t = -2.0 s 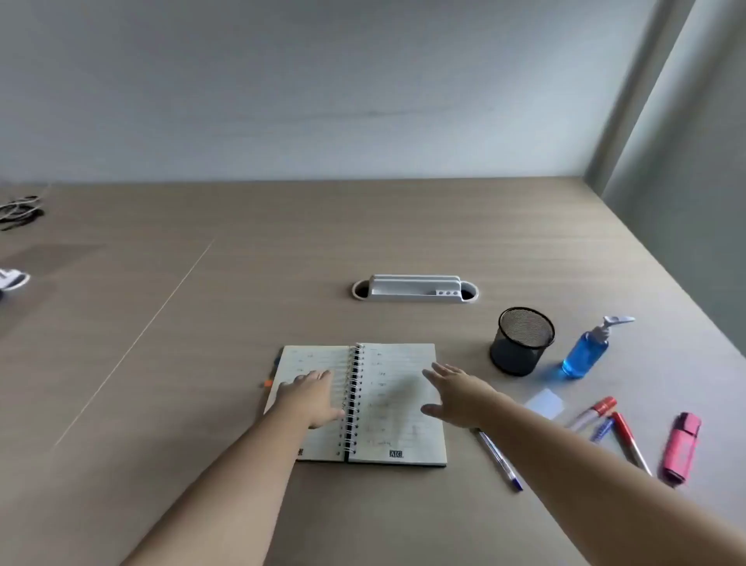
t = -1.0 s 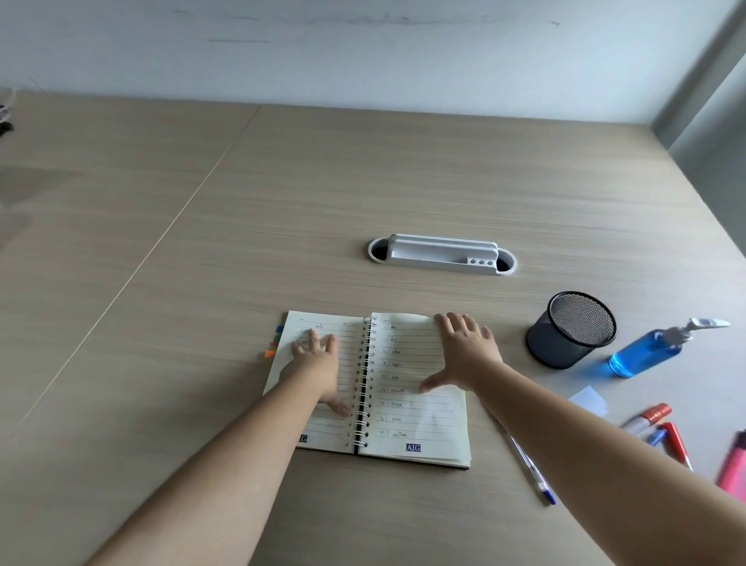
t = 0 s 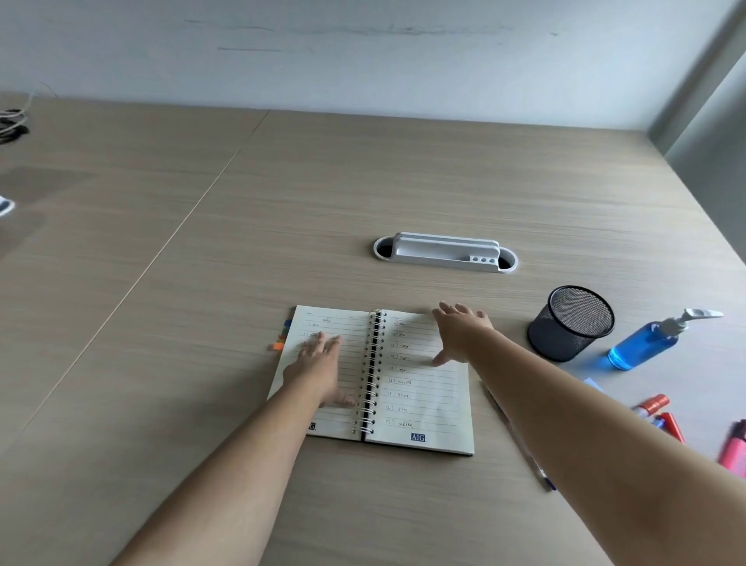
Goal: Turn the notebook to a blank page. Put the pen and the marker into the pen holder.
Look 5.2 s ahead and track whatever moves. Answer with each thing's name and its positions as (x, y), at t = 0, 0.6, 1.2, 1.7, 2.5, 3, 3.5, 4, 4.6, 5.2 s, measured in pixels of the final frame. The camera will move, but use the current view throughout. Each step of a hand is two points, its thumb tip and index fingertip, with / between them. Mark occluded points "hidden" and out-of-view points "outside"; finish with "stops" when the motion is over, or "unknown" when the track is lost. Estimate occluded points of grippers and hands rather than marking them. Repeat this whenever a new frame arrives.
spiral notebook: (373, 378) (372, 378) (370, 381) (372, 379) (370, 381) (385, 316) (388, 307) stops
blue and white pen: (521, 441) (521, 441) (521, 441) (521, 441) (521, 441) (521, 441) (521, 441) (521, 435) (509, 439) (607, 291)
gold pen with blue cap: hidden hidden (553, 416) (553, 416) (553, 416) (553, 416) (553, 416) (553, 416) (563, 416) (608, 295)
left hand: (353, 403)/(337, 328) (350, 397)/(337, 326) (331, 330)/(312, 341) (310, 376)/(287, 335) (344, 450)/(343, 374) (359, 359)/(351, 314) (362, 349)/(353, 311) (512, 395)/(486, 394) (509, 405)/(494, 416) (588, 274)/(575, 280)
right hand: (431, 365)/(435, 306) (444, 332)/(458, 326) (367, 383)/(357, 377) (418, 417)/(429, 365) (412, 444)/(422, 384) (429, 371)/(434, 329) (434, 361)/(440, 319) (558, 391)/(567, 398) (552, 400)/(563, 408) (611, 288)/(606, 295)

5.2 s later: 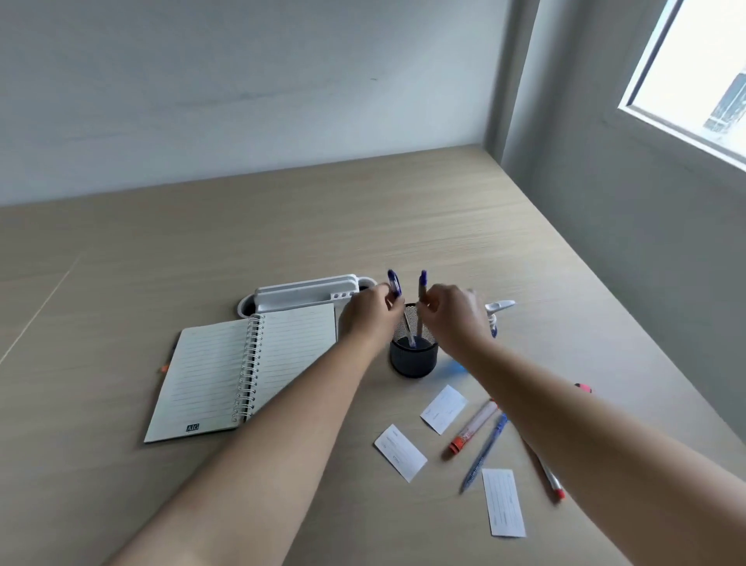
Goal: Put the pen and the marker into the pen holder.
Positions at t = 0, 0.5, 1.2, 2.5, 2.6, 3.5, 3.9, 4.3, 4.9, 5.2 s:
blue and white pen: (403, 310) (416, 319) (416, 319) (416, 319) (416, 319) hidden hidden hidden hidden hidden
red-capped marker: (472, 427) (472, 427) (464, 396) (388, 305) stops
translucent blue pen: (484, 453) (484, 453) (492, 450) (439, 314) (439, 314) hidden hidden hidden hidden hidden
red and white pen: (550, 477) (550, 477) (550, 477) (550, 477) (550, 477) (489, 342) (399, 301) (390, 316) (352, 289) (352, 289)
pink highlighter: (584, 389) (584, 389) (584, 389) (584, 389) (584, 389) (556, 330) (429, 298) (418, 323) (381, 287) (381, 287)
black mesh pen holder: (414, 348) (414, 348) (414, 348) (414, 348) (414, 348) (414, 348) (414, 348) (414, 348) (413, 342) (383, 318)
left hand: (401, 295)/(397, 301) (435, 349)/(430, 348) (457, 441)/(450, 437) (449, 320)/(443, 317) (491, 359)/(479, 362) (490, 312)/(489, 334) (408, 294)/(401, 301) (390, 318)/(387, 299) (386, 335)/(389, 332) (362, 313)/(365, 308)
right hand: (422, 302)/(424, 308) (491, 352)/(488, 356) (500, 431)/(492, 423) (561, 275)/(552, 271) (592, 318)/(584, 317) (558, 325)/(564, 331) (433, 285)/(437, 296) (438, 321)/(432, 308) (428, 360)/(433, 330) (397, 330)/(392, 308)

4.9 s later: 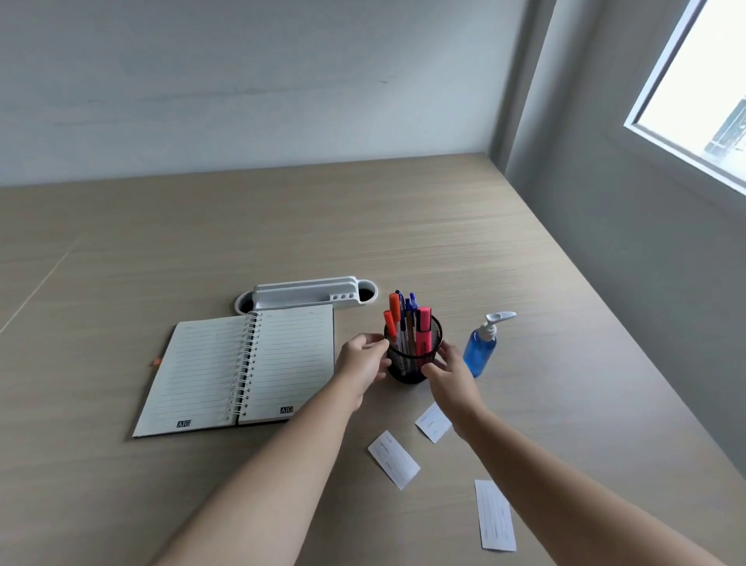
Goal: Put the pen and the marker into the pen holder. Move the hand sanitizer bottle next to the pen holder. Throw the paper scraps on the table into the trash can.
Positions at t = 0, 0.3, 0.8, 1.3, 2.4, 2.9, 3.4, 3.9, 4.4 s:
black mesh pen holder: (411, 349) (381, 321) (367, 305) stops
blue hand sanitizer pump bottle: (480, 349) (480, 349) (480, 349) (480, 349) (428, 304) stops
small white paper scrap: (434, 422) (434, 422) (434, 422) (434, 422) (434, 422) (434, 422) (452, 424) (443, 428) (421, 467)
long white paper scrap: (495, 515) (495, 515) (495, 515) (495, 515) (495, 515) (495, 515) (486, 505) (504, 456) (456, 431)
left hand: (385, 340)/(388, 338) (362, 316)/(364, 312) (348, 302)/(348, 302) (442, 339)/(443, 335) (434, 273)/(434, 265) (428, 367)/(434, 353) (436, 431)/(457, 398) (442, 424)/(440, 427) (430, 451)/(419, 434)
right hand: (427, 368)/(433, 338) (396, 336)/(392, 313) (386, 327)/(387, 302) (509, 387)/(497, 379) (426, 308)/(432, 293) (482, 413)/(482, 386) (500, 550)/(488, 459) (514, 463)/(516, 471) (451, 448)/(457, 444)

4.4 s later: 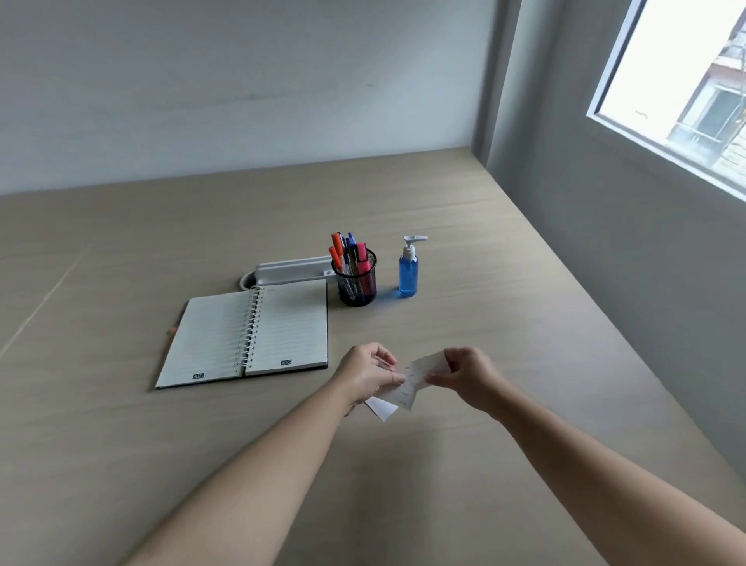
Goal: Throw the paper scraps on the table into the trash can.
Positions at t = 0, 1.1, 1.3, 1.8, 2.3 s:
white paper scrap: (381, 408) (388, 397) (424, 396) outside outside
small white paper scrap: (396, 391) (296, 418) (332, 400) outside outside
long white paper scrap: (429, 369) (320, 395) (348, 384) outside outside
left hand: (404, 381)/(395, 366) (298, 407)/(291, 393) (323, 396)/(318, 377) outside outside
right hand: (423, 379)/(427, 375) (384, 386)/(384, 379) (427, 386)/(430, 397) outside outside

